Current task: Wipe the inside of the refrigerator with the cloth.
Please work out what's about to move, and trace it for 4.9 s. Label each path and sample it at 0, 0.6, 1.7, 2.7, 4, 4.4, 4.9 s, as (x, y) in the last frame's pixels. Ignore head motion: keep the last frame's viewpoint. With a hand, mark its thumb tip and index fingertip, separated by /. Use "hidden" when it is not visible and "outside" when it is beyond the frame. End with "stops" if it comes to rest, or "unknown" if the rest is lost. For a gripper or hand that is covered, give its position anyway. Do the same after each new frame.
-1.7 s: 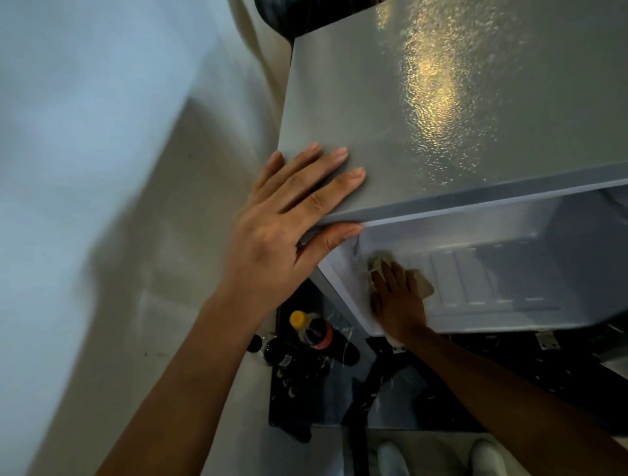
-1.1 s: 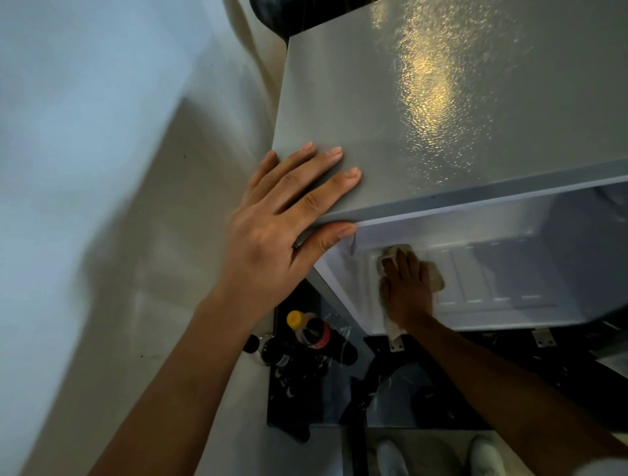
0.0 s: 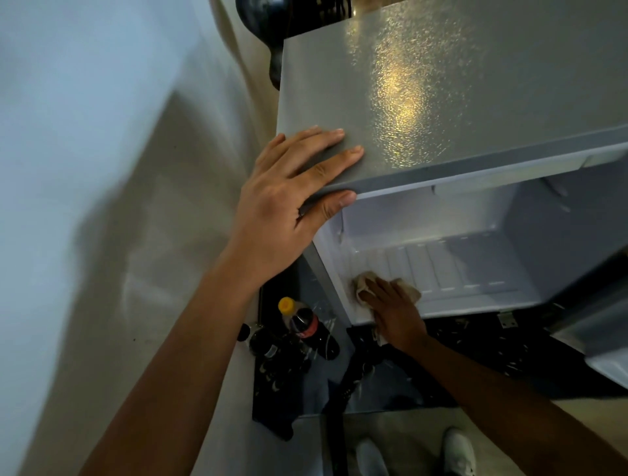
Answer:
beige cleaning cloth: (385, 290) (470, 294) (464, 250) (395, 206) (395, 201) (377, 205) (387, 210)
left hand: (344, 190)/(343, 147) (343, 186)/(337, 147) (312, 202)/(318, 174) (320, 201)/(332, 178) (321, 200)/(334, 176) (321, 201)/(332, 178) (320, 200)/(329, 177)
right hand: (379, 315)/(366, 295) (451, 299)/(449, 277) (477, 239)/(484, 220) (380, 224)/(378, 204) (387, 216)/(400, 189) (356, 220)/(358, 196) (354, 226)/(353, 206)

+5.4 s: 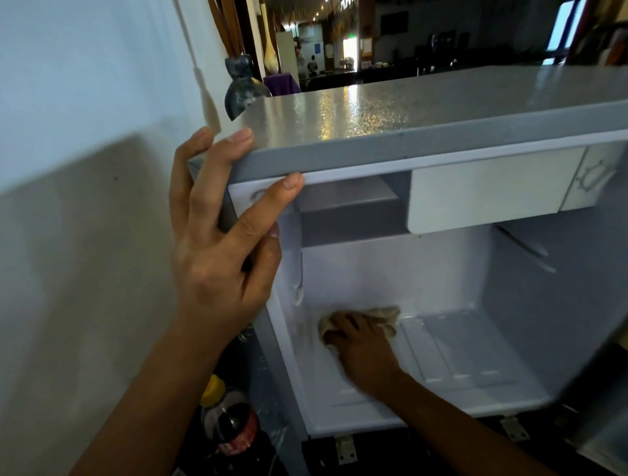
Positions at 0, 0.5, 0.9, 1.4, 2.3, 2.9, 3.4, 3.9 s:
beige cleaning cloth: (361, 322) (355, 261) (369, 323) (416, 292) (394, 327) (356, 295) (384, 335) (422, 285)
right hand: (340, 353)/(330, 344) (354, 268)/(354, 248) (374, 328)/(372, 315) (396, 304)/(415, 281) (365, 341)/(355, 326) (333, 306)/(325, 268) (356, 359)/(351, 345) (416, 304)/(430, 282)

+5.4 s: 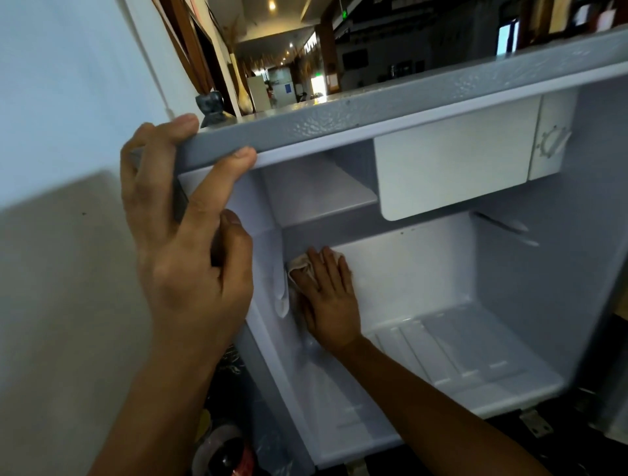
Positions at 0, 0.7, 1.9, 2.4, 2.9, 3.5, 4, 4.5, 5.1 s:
beige cleaning cloth: (310, 268) (365, 253) (443, 307) (451, 298) (328, 320) (343, 339) (425, 295) hidden hidden
left hand: (223, 207)/(240, 157) (219, 205)/(236, 159) (226, 212)/(224, 157) (226, 209)/(232, 160) (226, 215)/(240, 164) (229, 215)/(235, 164) (234, 230)/(241, 198) unknown
right hand: (303, 292)/(295, 266) (345, 260)/(363, 229) (443, 303)/(461, 308) (446, 303)/(464, 287) (322, 345)/(325, 310) (345, 360)/(343, 328) (443, 313)/(417, 270) unknown

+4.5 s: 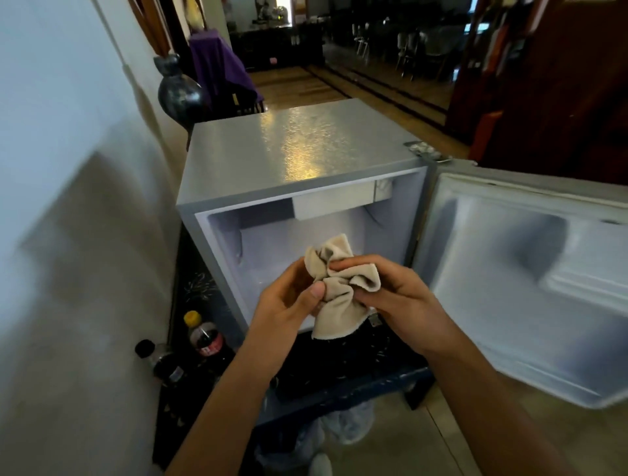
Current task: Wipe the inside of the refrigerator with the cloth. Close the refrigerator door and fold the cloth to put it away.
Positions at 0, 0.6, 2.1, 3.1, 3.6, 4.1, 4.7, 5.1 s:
beige cleaning cloth: (339, 288) (405, 395) outside outside outside outside outside outside
gray mini refrigerator door: (530, 280) (530, 280) (530, 280) (537, 276) (516, 284) (499, 346) (381, 335) (347, 292)
left hand: (324, 279)/(324, 255) (377, 365)/(377, 325) outside outside outside outside outside/(238, 442) outside
right hand: (351, 285)/(335, 263) (466, 346)/(452, 325) outside outside outside outside outside/(374, 416) (229, 355)/(226, 298)

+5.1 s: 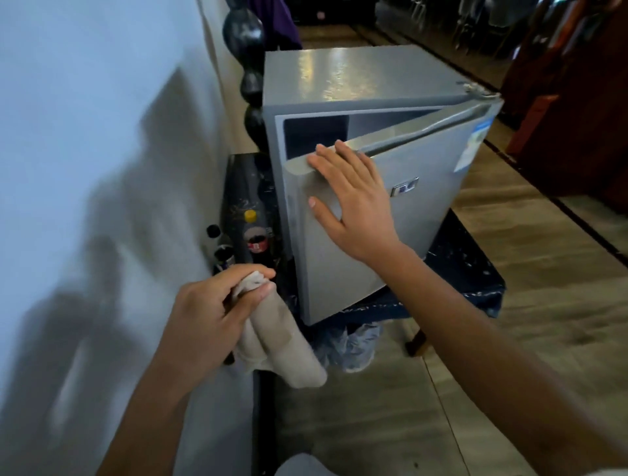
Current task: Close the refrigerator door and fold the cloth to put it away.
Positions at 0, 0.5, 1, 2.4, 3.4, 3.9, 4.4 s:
beige cleaning cloth: (275, 336) (244, 334) (274, 300) outside (584, 238) (565, 192) (539, 199)
gray mini refrigerator door: (388, 206) (381, 189) (379, 196) stops
left hand: (267, 285)/(274, 273) (250, 279)/(254, 241) (274, 251)/(282, 216) (570, 336)/(557, 377) (563, 225)/(567, 218) (551, 179)/(541, 185) (518, 198)/(518, 187)
right hand: (315, 196)/(317, 157) (292, 161)/(291, 114) (290, 132)/(281, 140) outside (616, 250)/(616, 242) (586, 189)/(590, 186) (553, 197)/(551, 188)

